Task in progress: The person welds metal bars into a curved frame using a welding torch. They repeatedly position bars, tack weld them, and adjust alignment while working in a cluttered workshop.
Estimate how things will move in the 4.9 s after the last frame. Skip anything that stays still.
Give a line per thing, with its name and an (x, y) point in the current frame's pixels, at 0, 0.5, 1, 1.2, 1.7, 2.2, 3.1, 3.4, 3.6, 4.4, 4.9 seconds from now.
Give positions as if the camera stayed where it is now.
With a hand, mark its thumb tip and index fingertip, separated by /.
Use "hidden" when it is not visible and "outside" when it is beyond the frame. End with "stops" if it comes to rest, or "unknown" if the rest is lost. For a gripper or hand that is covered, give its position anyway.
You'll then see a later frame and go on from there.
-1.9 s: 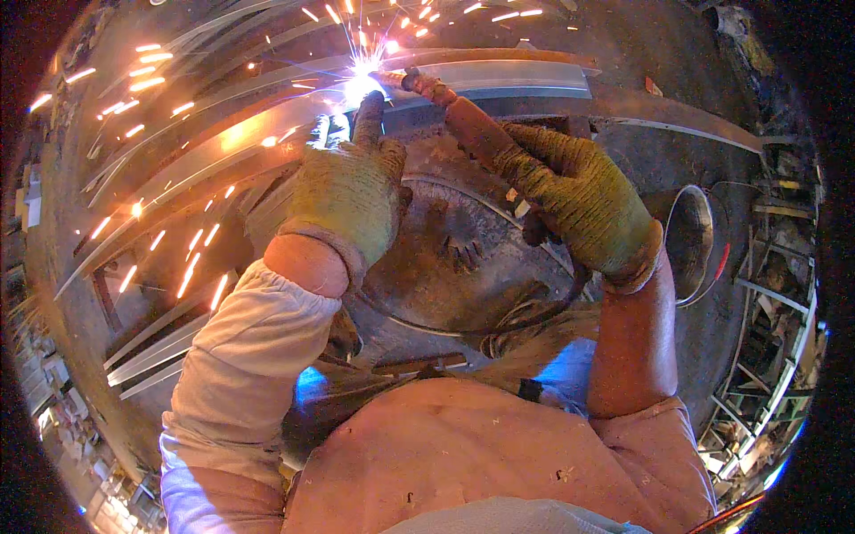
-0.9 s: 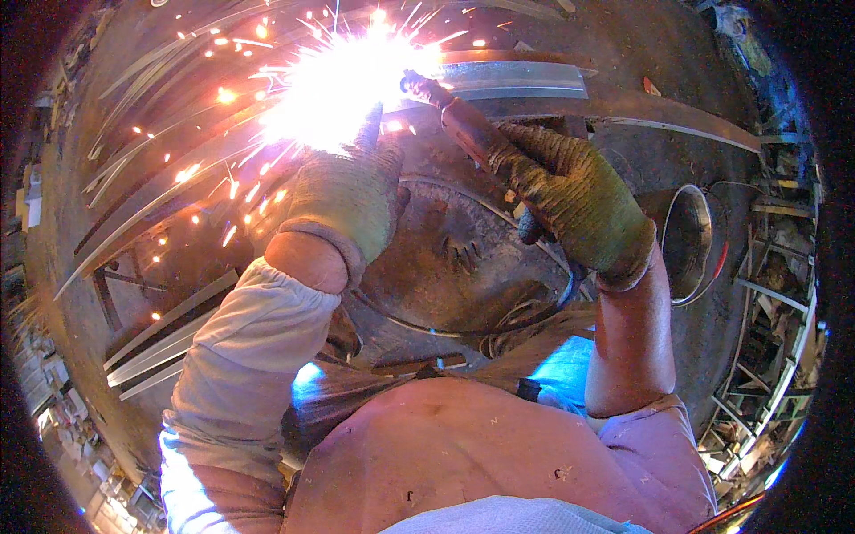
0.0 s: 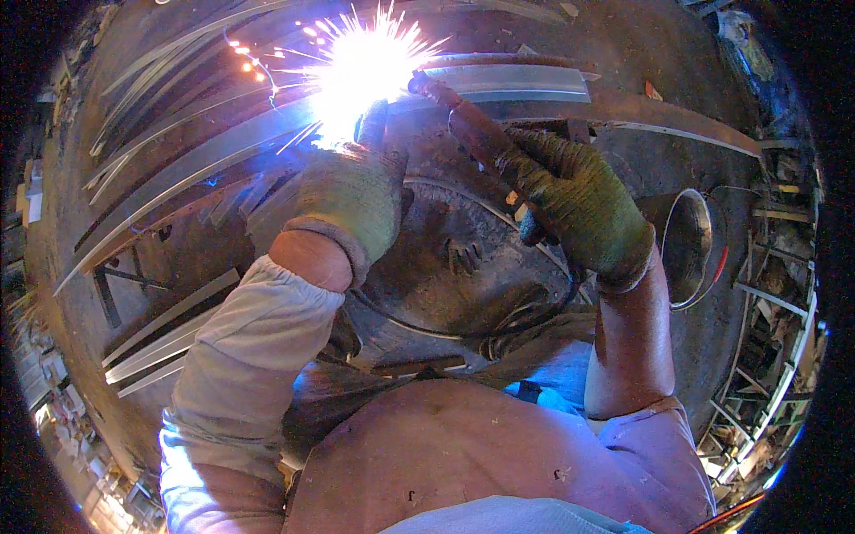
red welding torch: (470, 125) (500, 122) (481, 158) (475, 164) (473, 166) (477, 167) (479, 165) (479, 166) (498, 168) (447, 194) (448, 194)
long silver metal bar: (310, 116) (310, 116) (294, 132) stops
left hand: (383, 180)/(386, 155) (386, 195)/(378, 167) (466, 241)/(451, 175) (489, 244)/(470, 163) (492, 235)/(466, 152) (498, 240)/(477, 160) (499, 237)/(480, 155) (500, 239)/(484, 168) (502, 237)/(493, 175) (443, 251)/(440, 209) (443, 248)/(430, 207)
right hand: (496, 157)/(476, 133) (523, 160)/(503, 124) (502, 201)/(490, 170) (500, 206)/(485, 182) (499, 204)/(480, 170) (498, 204)/(481, 177) (498, 206)/(476, 172) (497, 209)/(481, 176) (503, 219)/(477, 164) (442, 230)/(450, 210) (449, 218)/(453, 219)

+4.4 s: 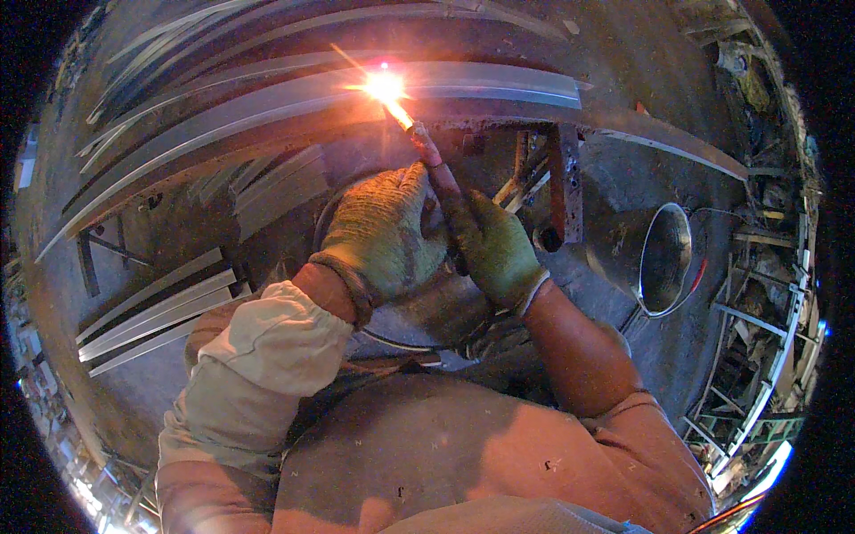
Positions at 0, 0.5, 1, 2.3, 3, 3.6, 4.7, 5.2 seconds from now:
red welding torch: (442, 180) (442, 181) (439, 179) (468, 168) (553, 96) (581, 109) (585, 114) (589, 116)
long silver metal bar: (314, 93) (314, 93) (314, 93) (314, 93) (316, 88) (368, 113) (363, 91) (353, 82)
left hand: (434, 234)/(434, 194) (434, 231)/(425, 190) (436, 230)/(423, 192) (459, 231)/(461, 175) (259, 117)/(242, 83) (314, 111)/(300, 97) (291, 119)/(294, 76) (283, 102)/(286, 71)
right hand: (435, 213)/(443, 198) (442, 203)/(444, 207) (441, 204)/(442, 206) (462, 205)/(454, 187) (524, 160)/(550, 101) (570, 152)/(550, 120) (594, 130)/(547, 135) (596, 134)/(554, 137)

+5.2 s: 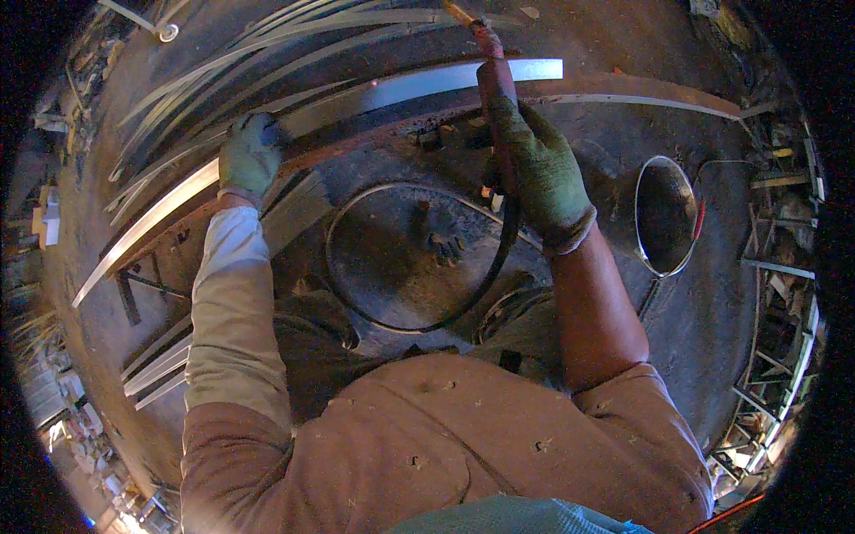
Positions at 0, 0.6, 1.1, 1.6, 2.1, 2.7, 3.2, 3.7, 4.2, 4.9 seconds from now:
red welding torch: (497, 85) (480, 93) (447, 153) (447, 156) (442, 157) (448, 153) stops
long silver metal bar: (321, 113) (315, 118) (287, 128) stops
left hand: (272, 141)/(268, 115) (270, 151)/(263, 113) (458, 234)/(422, 146) (464, 238)/(429, 145) (459, 233)/(433, 142) (466, 227)/(439, 145) (467, 232)/(432, 144) (469, 236)/(436, 138) (459, 232)/(432, 140) (461, 232)/(431, 142)
right hand: (497, 98)/(479, 115) (486, 101)/(466, 113) (455, 187)/(457, 163) (459, 188)/(457, 158) (458, 183)/(444, 154) (454, 180)/(454, 160) (463, 179)/(456, 161) (463, 181)/(453, 163) (456, 179)/(450, 155) (459, 178)/(459, 160)

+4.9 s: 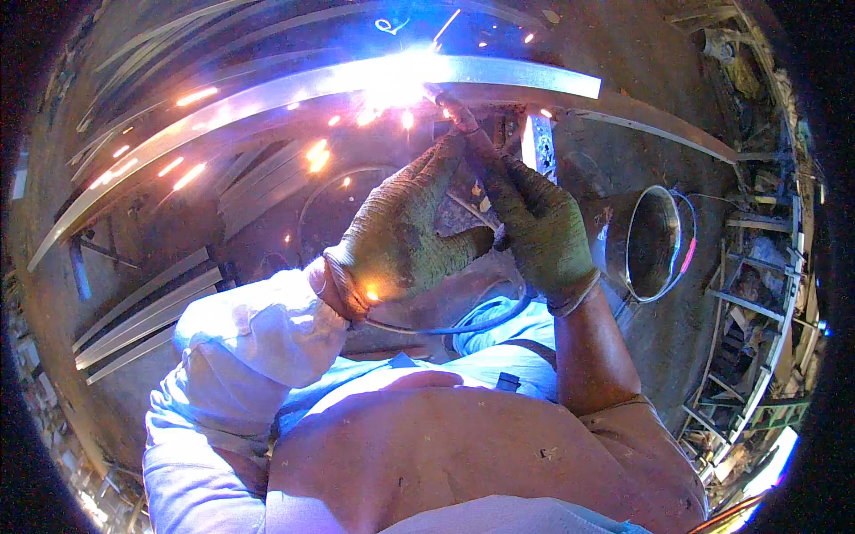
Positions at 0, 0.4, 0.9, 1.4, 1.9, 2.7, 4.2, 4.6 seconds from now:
left hand: (480, 243)/(466, 136) (481, 242)/(465, 134) (480, 237)/(468, 129) (492, 240)/(476, 126) (483, 234)/(477, 121) (487, 234)/(475, 127) (493, 232)/(474, 124) (500, 227)/(476, 132)
right hand: (485, 181)/(482, 160) (489, 175)/(478, 161) (486, 177)/(479, 149) (486, 174)/(478, 158) (482, 167)/(475, 151) (484, 169)/(480, 153) (487, 163)/(480, 147) (485, 160)/(480, 147)

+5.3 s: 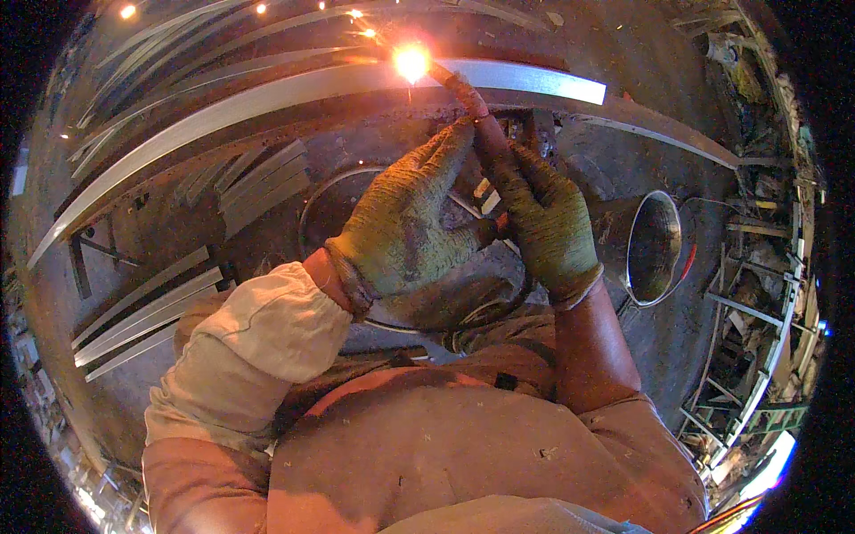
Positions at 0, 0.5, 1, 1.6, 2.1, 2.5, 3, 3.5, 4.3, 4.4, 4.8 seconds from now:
red welding torch: (490, 136) (489, 135) (506, 132) (529, 118) (527, 116) (524, 113) (515, 111) (513, 114) (534, 135) (537, 139) (564, 173)
long silver metal bar: (321, 85) (321, 85) (321, 85) (327, 79) (325, 89) (332, 93) (333, 99) (334, 93) (334, 82) (327, 81) (327, 66)
left hand: (501, 235)/(480, 128) (495, 237)/(476, 124) (470, 229)/(485, 141) (253, 115)/(249, 77) (255, 117)/(249, 85) (259, 123)/(247, 91) (264, 129)/(258, 91) (267, 120)/(263, 85) (279, 108)/(272, 64) (264, 104)/(262, 66) (270, 89)/(270, 54)
right hand: (484, 162)/(481, 144) (493, 162)/(483, 148) (507, 160)/(499, 136) (533, 143)/(520, 129) (525, 147)/(516, 125) (524, 143)/(511, 118) (518, 134)/(504, 120) (516, 143)/(507, 124) (531, 172)/(529, 137) (534, 172)/(528, 147) (565, 213)/(559, 176)

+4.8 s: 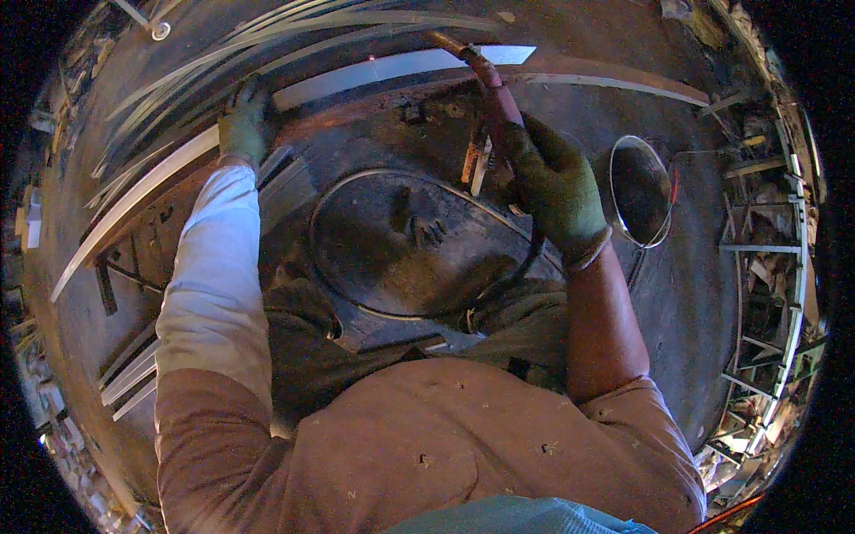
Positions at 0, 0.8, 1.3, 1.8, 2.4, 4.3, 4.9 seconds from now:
red welding torch: (501, 109) (498, 114) (457, 134) (446, 136) (442, 131) (437, 122) (436, 121)
left hand: (270, 115)/(267, 86) (297, 117)/(275, 69) (426, 235)/(420, 167) (451, 193)/(432, 126) (451, 184)/(427, 121) (448, 174)/(439, 120) (448, 173)/(433, 114)
right hand: (506, 134)/(504, 119) (494, 132)/(485, 124) (460, 164)/(462, 148) (451, 160)/(456, 151) (453, 159)/(453, 141) (446, 147)/(445, 135) (444, 145)/(439, 133)

